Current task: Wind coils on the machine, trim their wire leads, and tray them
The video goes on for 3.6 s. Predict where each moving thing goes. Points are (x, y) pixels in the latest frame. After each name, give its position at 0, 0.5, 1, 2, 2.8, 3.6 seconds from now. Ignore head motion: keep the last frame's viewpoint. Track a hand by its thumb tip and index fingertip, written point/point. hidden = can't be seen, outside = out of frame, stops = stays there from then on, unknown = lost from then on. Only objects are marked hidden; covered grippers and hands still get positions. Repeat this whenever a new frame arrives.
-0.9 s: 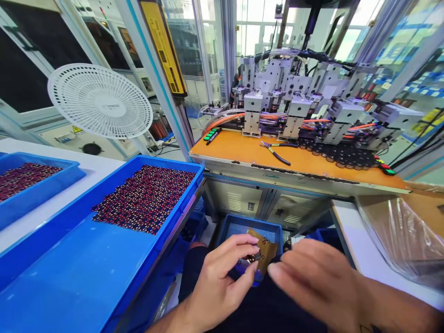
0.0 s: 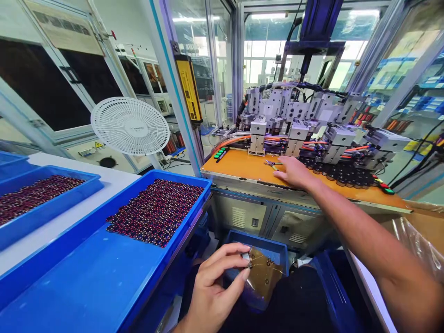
steel stator core ring: (246, 258) (236, 255) (246, 254) (247, 257) (250, 264) (248, 266)
green and black cutting pliers: (276, 166) (286, 186) (273, 285) (270, 280) (274, 286) (271, 284)
black end cap with copper wire: hidden (287, 267) (282, 258) hidden hidden hidden
left hand: (246, 270)/(252, 266) (236, 265)/(239, 260) (245, 264)/(249, 256) (247, 266)/(253, 260) (244, 275)/(238, 269) (245, 278)/(237, 268)
right hand: (274, 172)/(276, 163) (292, 196)/(286, 183) (291, 328)/(267, 280) (277, 307)/(261, 272) (288, 332)/(265, 285) (288, 330)/(267, 277)

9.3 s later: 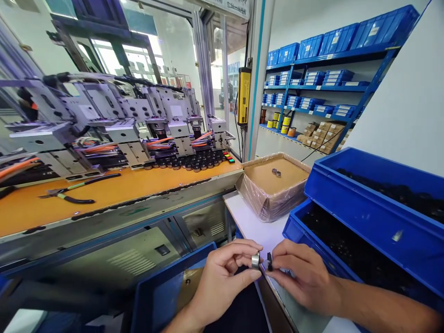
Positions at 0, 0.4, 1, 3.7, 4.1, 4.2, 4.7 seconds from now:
steel stator core ring: (255, 262) (259, 264) (260, 265) (241, 263) (235, 258) (238, 260) (260, 267)
black plastic end cap: (269, 262) (268, 264) (265, 265) (237, 263) (231, 259) (234, 260) (255, 267)
black plastic end cap: hidden hidden hidden hidden (306, 198) (271, 239) (266, 267)
left hand: (262, 276)/(259, 257) (267, 279)/(263, 255) (270, 285)/(264, 254) (254, 291)/(249, 257) (248, 278)/(241, 249) (252, 276)/(244, 250) (272, 286)/(267, 256)
right hand: (271, 270)/(271, 273) (270, 272)/(270, 274) (273, 266)/(264, 263) unknown

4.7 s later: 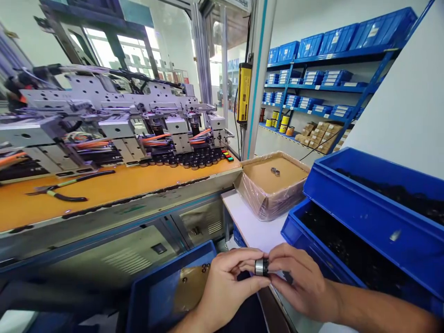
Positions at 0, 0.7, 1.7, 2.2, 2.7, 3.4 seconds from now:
steel stator core ring: (259, 267) (264, 276) (266, 270) (264, 267) hidden hidden
black plastic end cap: (266, 267) (270, 277) (264, 264) (263, 260) hidden hidden
left hand: (272, 286)/(267, 257) (278, 296)/(265, 266) (265, 273)/(262, 265) (254, 266)/(262, 259) (214, 209)/(214, 208) (186, 167)/(187, 165)
right hand: (273, 273)/(268, 273) (275, 289)/(266, 272) (274, 271)/(263, 265) (272, 271)/(263, 264) (269, 269)/(262, 249) (303, 229)/(301, 226)

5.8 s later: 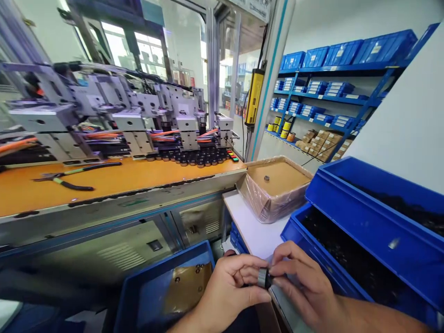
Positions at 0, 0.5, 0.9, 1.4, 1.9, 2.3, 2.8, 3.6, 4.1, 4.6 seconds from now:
steel stator core ring: (262, 277) (262, 273) (262, 274) (262, 276) (261, 277) (262, 277) (262, 278) (265, 276) (245, 270) (238, 263)
black plastic end cap: (268, 278) (268, 274) (269, 275) (268, 277) (268, 279) (268, 279) (267, 280) (265, 269) (240, 272) (233, 263)
left hand: (276, 303)/(271, 268) (273, 295)/(268, 261) (274, 297)/(270, 264) (273, 298)/(270, 263) (273, 300)/(269, 264) (273, 300)/(268, 264) (274, 302)/(269, 263) (270, 285)/(271, 273) (251, 278)/(245, 270) (248, 282)/(243, 260)
right hand: (279, 280)/(268, 280) (278, 276)/(269, 269) (277, 282)/(268, 267) (278, 280)/(269, 272) (277, 281)/(269, 272) (278, 281)/(271, 273) (274, 284)/(269, 276) (282, 282)/(271, 269) unknown

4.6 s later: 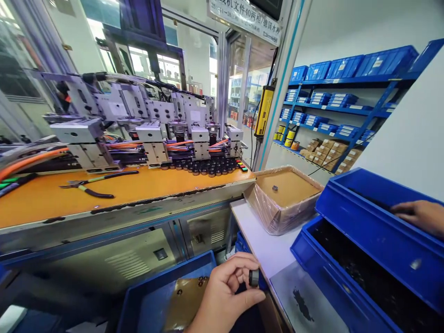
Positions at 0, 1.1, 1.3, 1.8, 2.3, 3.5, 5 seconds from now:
steel stator core ring: (255, 277) (284, 283) (284, 285) (290, 292) (292, 294) (297, 287) hidden
black plastic end cap: (250, 277) (280, 283) (280, 284) (286, 294) hidden hidden hidden
black plastic end cap: hidden (291, 285) (291, 287) (296, 293) (291, 287) (295, 280) hidden
left hand: (266, 299)/(260, 275) (295, 304)/(289, 271) (296, 309)/(289, 273) (302, 314)/(288, 278) (298, 313)/(293, 285) (286, 283)/(288, 277) (275, 188)/(274, 182)
right hand: (397, 200)/(394, 209) (301, 289)/(294, 284) (299, 295)/(292, 281) (306, 301)/(295, 286) (307, 298)/(295, 293) (304, 291)/(295, 279) unknown

